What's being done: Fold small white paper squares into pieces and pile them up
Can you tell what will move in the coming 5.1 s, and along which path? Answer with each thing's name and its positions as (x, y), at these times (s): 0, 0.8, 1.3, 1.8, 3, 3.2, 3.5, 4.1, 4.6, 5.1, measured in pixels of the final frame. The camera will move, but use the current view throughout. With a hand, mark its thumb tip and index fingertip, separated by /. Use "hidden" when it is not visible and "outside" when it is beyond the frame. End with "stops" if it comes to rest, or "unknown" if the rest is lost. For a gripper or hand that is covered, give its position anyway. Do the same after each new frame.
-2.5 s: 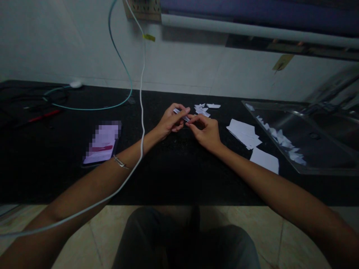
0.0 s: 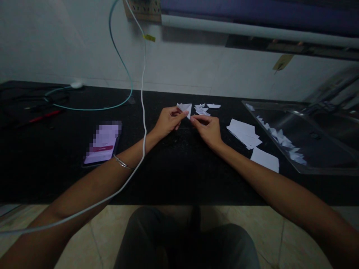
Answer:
small white folded paper: (186, 110) (192, 110) (181, 115) (187, 120) (186, 124) (186, 125) (187, 126) (187, 125) (190, 128) (189, 129)
left hand: (190, 112)/(184, 120) (190, 108)/(187, 113) (187, 109)/(182, 117) (190, 116)/(187, 123) (188, 119)/(184, 124) (189, 119)/(185, 125) (190, 120)/(186, 126) (188, 122)/(186, 127) (188, 126)/(188, 130) (186, 128)/(186, 131)

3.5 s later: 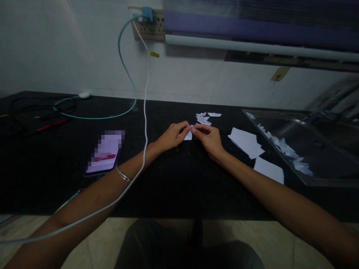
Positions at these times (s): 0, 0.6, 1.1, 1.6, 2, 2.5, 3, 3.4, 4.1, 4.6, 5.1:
small white folded paper: (188, 134) (188, 134) (191, 137) (190, 138) (190, 136) (191, 133) (194, 129) (190, 133) (186, 133) (188, 128) (191, 126)
left hand: (191, 129)/(188, 134) (189, 130)/(188, 135) (190, 135)/(189, 138) (188, 137)/(187, 140) (189, 137)/(187, 139) (188, 134)/(185, 138) (197, 130)/(193, 135) (194, 128)/(192, 141) (193, 128)/(191, 143) (194, 133)/(192, 140) (192, 130)/(193, 130)
right hand: (190, 128)/(191, 128) (190, 129)/(191, 128) (193, 129)/(193, 130) (192, 129)/(192, 131) (189, 130)/(190, 131) (193, 134)/(195, 132) (195, 132)/(196, 137) (193, 135)/(193, 136) (189, 130)/(189, 133) (192, 127)/(193, 129) (196, 126)/(199, 125)

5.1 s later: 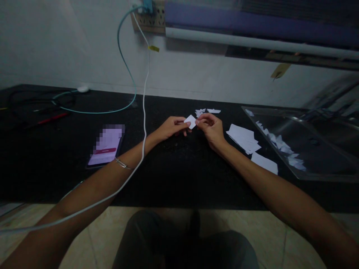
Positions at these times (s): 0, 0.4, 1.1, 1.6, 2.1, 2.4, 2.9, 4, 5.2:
left hand: (191, 126)/(192, 126) (188, 123)/(189, 118) (189, 119)/(185, 120) (189, 122)/(186, 122) (188, 121)/(187, 120) (189, 122)/(188, 120) (190, 121)/(187, 127) (189, 120)/(191, 116) (192, 127)/(190, 134)
right hand: (195, 121)/(198, 120) (196, 121)/(198, 118) (193, 121)/(193, 118) (193, 120)/(192, 122) (193, 121)/(196, 121) (192, 122)/(192, 121) (190, 122)/(189, 123) (195, 119)/(195, 119) (191, 123)/(193, 117)

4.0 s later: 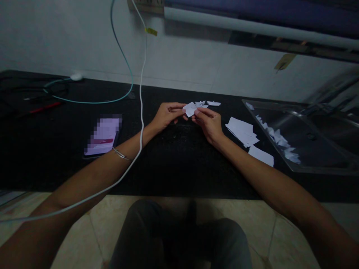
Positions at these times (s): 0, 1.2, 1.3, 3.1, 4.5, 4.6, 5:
small white folded paper: (190, 110) (190, 116) (189, 117) (190, 119) (191, 119) (191, 119) (188, 121)
left hand: (188, 112)/(190, 108) (191, 119)/(189, 127) (191, 120)/(192, 125) (190, 121)/(179, 130) (191, 120)/(180, 130) (191, 120)/(180, 130) (188, 109)/(186, 130)

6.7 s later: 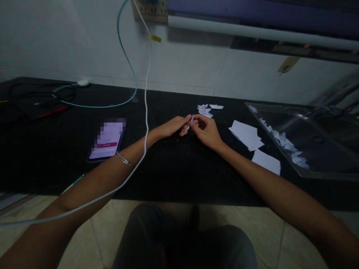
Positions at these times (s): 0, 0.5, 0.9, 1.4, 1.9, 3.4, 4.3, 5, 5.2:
left hand: (194, 114)/(185, 134) (196, 113)/(186, 134) (195, 113)/(187, 134) (193, 112)/(189, 132) (195, 116)/(190, 132) (199, 119)/(193, 132) (195, 124)/(188, 135) (194, 120)/(188, 136) (193, 118)/(185, 139)
right hand: (188, 122)/(187, 120) (189, 122)/(187, 130) (190, 123)/(187, 130) (190, 123)/(186, 125) (190, 125)/(193, 115) (194, 126)/(194, 125) (191, 124)/(195, 126) (189, 126)/(194, 129) (190, 127)/(195, 131)

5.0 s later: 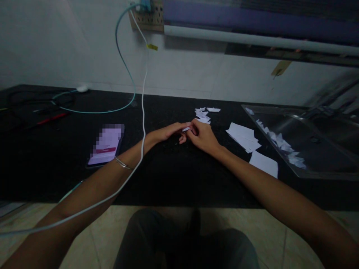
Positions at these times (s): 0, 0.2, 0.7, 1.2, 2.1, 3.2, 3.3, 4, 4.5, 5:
small white folded paper: (187, 129) (188, 129) (192, 127) (190, 126) (189, 126) (188, 127) (188, 128) (187, 129) (190, 124) (186, 117)
left hand: (191, 124)/(186, 140) (191, 122)/(184, 143) (193, 130)/(188, 133) (189, 128)/(185, 130) (187, 127)/(186, 131) (194, 126)/(185, 137) (194, 125)/(185, 137) (191, 125)/(186, 132) (191, 121)/(186, 129) (185, 115)/(182, 123)
right hand: (187, 130)/(192, 133) (188, 130)/(193, 134) (193, 126)/(196, 133) (190, 125)/(192, 135) (191, 125)/(196, 135) (190, 123)/(192, 130) (189, 124)/(191, 129) (186, 124)/(189, 131) (192, 122)/(192, 124) (194, 117)/(196, 120)

